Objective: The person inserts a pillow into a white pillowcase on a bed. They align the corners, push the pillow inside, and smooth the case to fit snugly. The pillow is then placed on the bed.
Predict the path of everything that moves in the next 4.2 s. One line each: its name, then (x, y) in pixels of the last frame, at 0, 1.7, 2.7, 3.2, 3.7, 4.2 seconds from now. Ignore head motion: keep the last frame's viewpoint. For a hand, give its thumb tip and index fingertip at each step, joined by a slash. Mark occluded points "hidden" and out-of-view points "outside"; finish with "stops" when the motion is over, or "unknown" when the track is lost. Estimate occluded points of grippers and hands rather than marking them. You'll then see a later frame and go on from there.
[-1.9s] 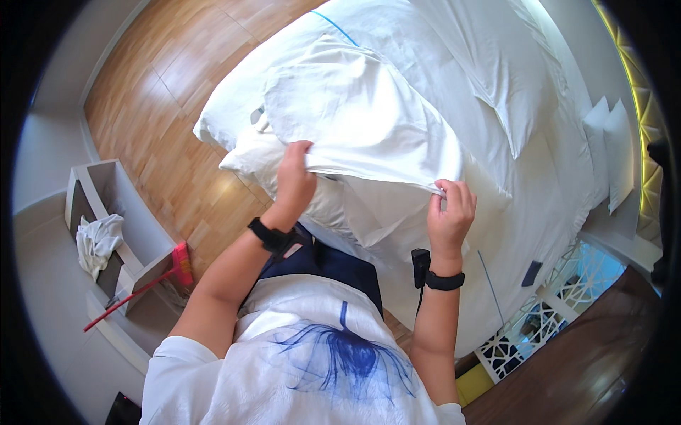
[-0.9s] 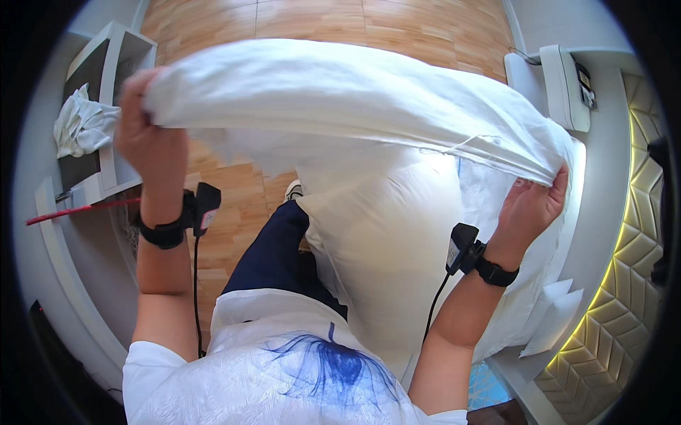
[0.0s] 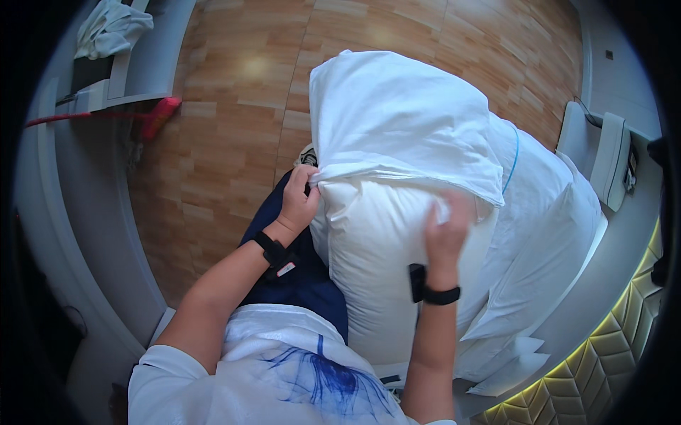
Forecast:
white pillowcase: (402, 122) (399, 143) (413, 164) (423, 176) (434, 171) (421, 167)
cream pillow: (385, 266) (385, 266) (416, 261) (416, 283) (400, 276) (403, 270)
left hand: (314, 184)/(316, 173) (369, 255)/(370, 249) (449, 215)/(462, 205) (468, 212)/(469, 205) (459, 240)/(463, 236) (386, 220)/(394, 219)
right hand: (430, 206)/(443, 190) (439, 236)/(436, 231) (486, 211)/(481, 201) (434, 278)/(463, 258) (450, 215)/(450, 202) (483, 220)/(484, 215)

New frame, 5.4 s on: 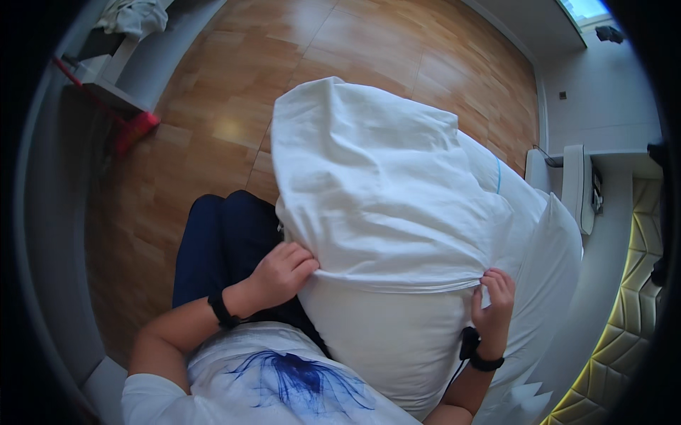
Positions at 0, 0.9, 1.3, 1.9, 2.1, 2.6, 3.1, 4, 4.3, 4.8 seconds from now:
white pillowcase: (383, 191) (381, 165) (373, 162) (391, 188) (388, 189) (378, 186) (369, 218) (382, 245) (386, 237) (392, 248)
cream pillow: (383, 313) (386, 298) (378, 271) (407, 303) (398, 312) (381, 305) (373, 322) (396, 324) (395, 319) (401, 316)
left hand: (307, 273)/(313, 267) (342, 248)/(335, 216) (350, 221)/(332, 190) (360, 360)/(366, 355) (355, 346)/(356, 341) (335, 280)/(334, 264) (321, 312)/(317, 307) (338, 364)/(339, 360) (360, 341)/(367, 337) (360, 375)/(363, 370)
right hand: (481, 290)/(482, 283) (351, 266)/(362, 244) (391, 275)/(393, 249) (445, 279)/(457, 249) (415, 286)/(421, 253) (377, 283)/(367, 270) (392, 320)/(380, 309) (458, 315)/(455, 312) (479, 297)/(479, 293) (465, 320)/(467, 318)

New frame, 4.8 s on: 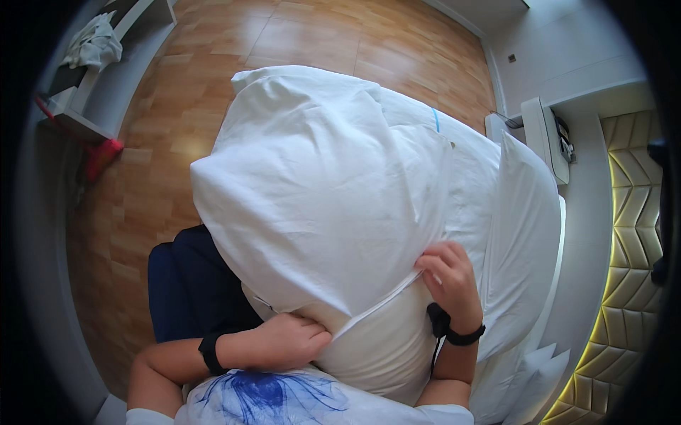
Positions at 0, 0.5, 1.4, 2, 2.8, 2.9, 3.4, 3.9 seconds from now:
white pillowcase: (319, 197) (327, 184) (312, 188) (274, 179) (262, 173) (260, 172) (263, 174) (265, 172)
cream pillow: (346, 271) (350, 270) (331, 275) (300, 271) (292, 265) (289, 264) (288, 267) (288, 260)
left hand: (318, 350)/(320, 343) (332, 292)/(343, 279) (264, 286)/(267, 274) (241, 252)/(229, 239) (268, 274)/(267, 263) (264, 267)/(260, 251) (270, 259)/(267, 249) (255, 230)/(249, 217)
right hand: (427, 267)/(426, 263) (444, 197)/(442, 191) (378, 260)/(366, 237) (332, 242)/(319, 235) (294, 210)/(286, 206) (296, 208)/(286, 204) (321, 234)/(305, 224) (310, 184)/(301, 179)

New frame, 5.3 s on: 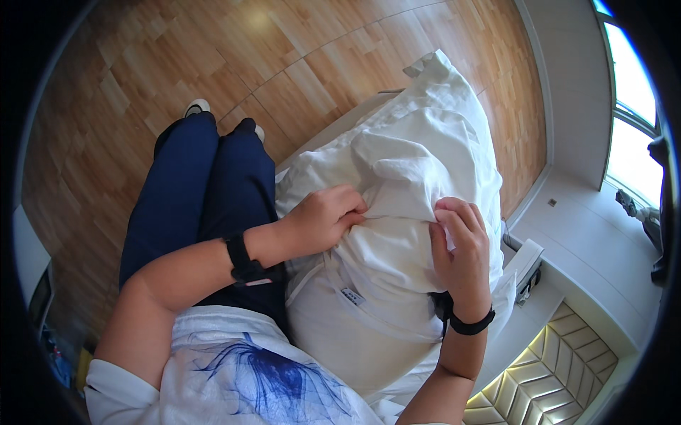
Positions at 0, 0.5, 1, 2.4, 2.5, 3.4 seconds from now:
white pillowcase: (410, 207) (414, 218) (406, 211) (401, 230) (399, 231) (425, 261)
cream pillow: (378, 297) (376, 302) (378, 300) (373, 300) (374, 301) (385, 321)
left hand: (359, 222)/(359, 214) (366, 254)/(363, 247) (375, 228)/(377, 208) (360, 238)/(369, 228) (363, 226)/(368, 210) (393, 274)/(417, 254)
right hand: (436, 227)/(437, 220) (431, 277)/(434, 273) (424, 227)/(426, 219) (420, 236)/(417, 224) (416, 235)/(413, 225) (446, 271)/(462, 243)

